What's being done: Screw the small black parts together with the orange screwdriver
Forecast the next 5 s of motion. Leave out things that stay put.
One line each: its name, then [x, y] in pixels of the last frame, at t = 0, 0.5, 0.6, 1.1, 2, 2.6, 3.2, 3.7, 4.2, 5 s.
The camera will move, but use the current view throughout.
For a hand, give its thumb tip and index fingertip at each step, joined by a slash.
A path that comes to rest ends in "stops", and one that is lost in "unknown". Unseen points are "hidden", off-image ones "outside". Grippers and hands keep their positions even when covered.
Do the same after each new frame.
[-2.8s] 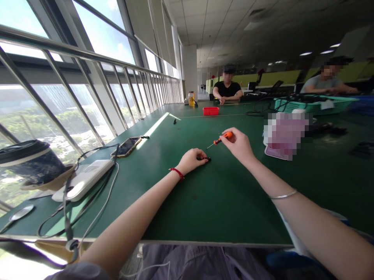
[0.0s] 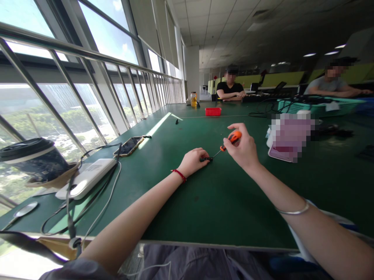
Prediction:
right hand: [223, 139]/[227, 132] [222, 139]/[226, 131] [221, 138]/[225, 136] [220, 139]/[224, 137] [218, 140]/[223, 136] [219, 141]/[222, 140] [220, 140]/[223, 135] stops

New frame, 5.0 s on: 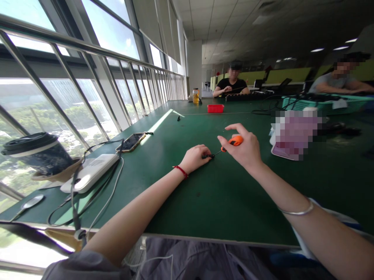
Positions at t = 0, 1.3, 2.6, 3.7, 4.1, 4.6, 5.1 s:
orange and black screwdriver: [228, 145] [222, 139] [227, 145] stops
right hand: [220, 138]/[225, 132] [219, 140]/[226, 124] [220, 138]/[223, 136] [222, 138]/[221, 126] [221, 138]/[220, 127] [221, 139]/[220, 132] [220, 139]/[219, 138]

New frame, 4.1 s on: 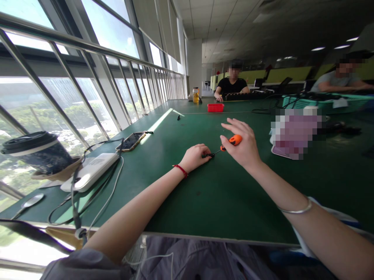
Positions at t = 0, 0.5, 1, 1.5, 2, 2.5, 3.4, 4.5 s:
orange and black screwdriver: [227, 145] [227, 145] [226, 145] [227, 141] [227, 143] [228, 141] [228, 144] [226, 136]
right hand: [221, 137]/[220, 126] [221, 138]/[220, 131] [220, 138]/[219, 137] [223, 138]/[224, 132] [224, 137]/[225, 133] [225, 136]/[226, 131] [221, 137]/[224, 133] [223, 137]/[227, 127]

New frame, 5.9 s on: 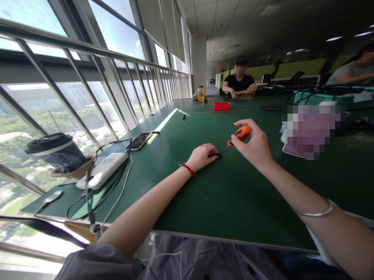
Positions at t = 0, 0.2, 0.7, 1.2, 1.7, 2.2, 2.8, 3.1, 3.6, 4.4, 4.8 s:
orange and black screwdriver: [236, 138] [237, 143] [237, 141] [237, 142] [237, 141] [236, 142] [218, 163] [215, 164] [216, 165] [241, 137] [238, 136]
small black plastic part: [216, 154] [217, 154] [217, 154] [217, 154] [216, 154] [216, 154] [213, 154] [213, 154] [209, 156] [213, 151] [210, 154]
right hand: [231, 136]/[234, 128] [230, 134]/[236, 126] [230, 134]/[236, 130] [229, 134]/[235, 131] [231, 134]/[236, 129] [228, 135]/[231, 133] [223, 152]/[220, 148] [225, 160]/[218, 155] [220, 167]/[214, 162] [242, 138]/[243, 134] [238, 135]/[239, 133]

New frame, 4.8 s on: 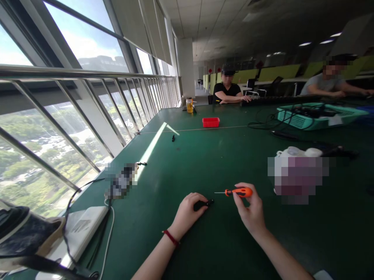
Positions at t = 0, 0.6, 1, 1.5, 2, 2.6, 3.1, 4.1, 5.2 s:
orange and black screwdriver: [234, 192] [223, 165] [220, 164] [219, 165] [219, 166] [212, 164] [214, 162] [216, 163] [211, 166]
small black plastic part: [206, 204] [208, 182] [208, 180] [208, 181] [208, 181] [208, 180] [208, 180] stops
left hand: [207, 207]/[208, 203] [208, 185]/[209, 183] [209, 182]/[209, 181] stops
right hand: [234, 192]/[235, 187] [221, 160]/[227, 161] [219, 161]/[222, 162] [217, 162]/[221, 163] [215, 161]/[220, 164] [206, 158]/[212, 162] [211, 153]/[216, 161] [214, 157]/[215, 153] [208, 158]/[211, 161]

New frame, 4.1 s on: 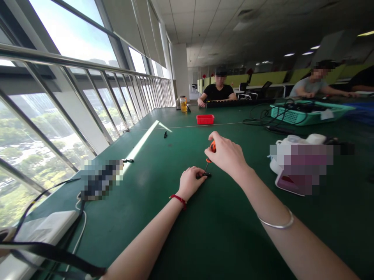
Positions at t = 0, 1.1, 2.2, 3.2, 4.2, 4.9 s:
right hand: [208, 147]/[209, 144] [202, 149]/[205, 153] [208, 147]/[212, 151] [207, 148]/[211, 152] [202, 147]/[210, 151] [202, 149]/[208, 147]

